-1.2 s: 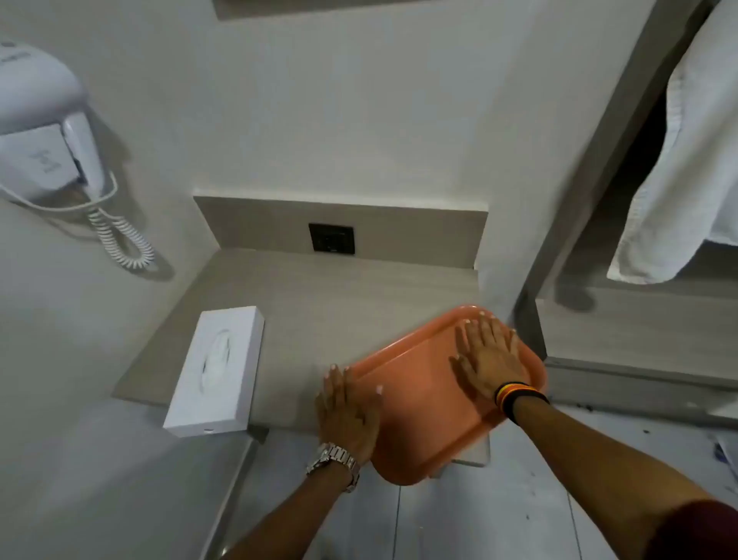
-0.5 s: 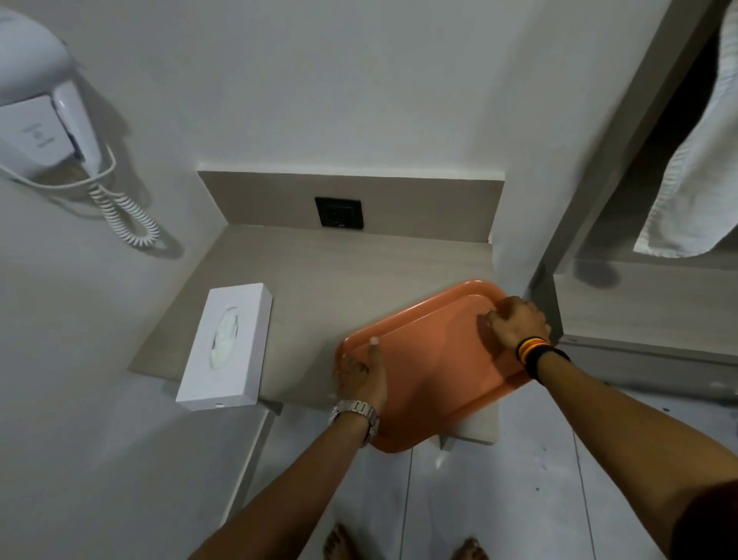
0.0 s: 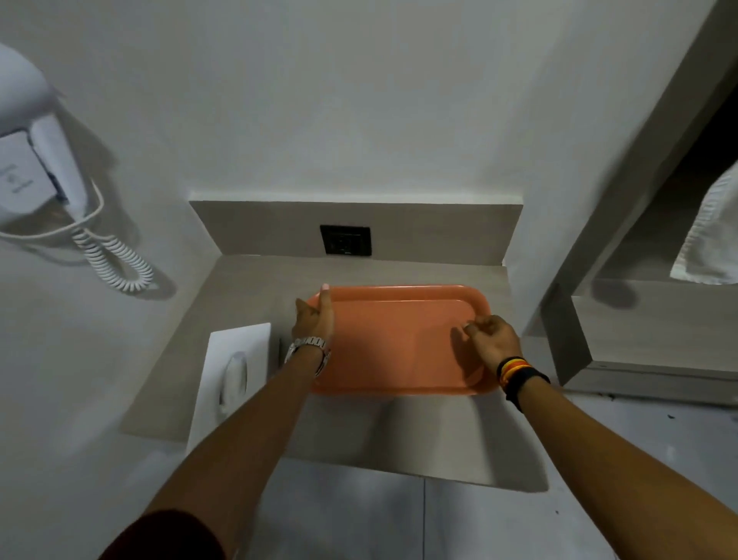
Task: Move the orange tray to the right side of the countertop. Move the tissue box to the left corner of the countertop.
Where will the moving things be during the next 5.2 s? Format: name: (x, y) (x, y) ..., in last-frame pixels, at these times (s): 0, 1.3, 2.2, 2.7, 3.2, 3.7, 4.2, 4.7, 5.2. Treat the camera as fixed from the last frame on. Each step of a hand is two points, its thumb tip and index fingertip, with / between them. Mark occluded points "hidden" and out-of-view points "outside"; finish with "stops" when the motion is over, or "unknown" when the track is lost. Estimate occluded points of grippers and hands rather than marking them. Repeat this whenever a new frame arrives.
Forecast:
orange plastic tray: (399, 339) (381, 297) stops
white tissue box: (234, 384) (234, 384) (241, 392) (222, 372) (198, 324) (183, 327) (186, 308) (195, 279) (192, 283)
left hand: (324, 286)/(295, 299) (347, 349)/(317, 321) (206, 381)/(183, 381) (177, 370)/(195, 380) (160, 314)/(172, 331) (192, 368)/(171, 352) (214, 367)/(181, 349) (221, 329)/(189, 314) (224, 344)/(196, 321)
right hand: (466, 326)/(473, 324) (427, 370)/(442, 332) (259, 387)/(278, 363) (212, 386)/(237, 363) (195, 325)/(218, 315) (229, 360)/(243, 338) (261, 390)/(270, 359) stops

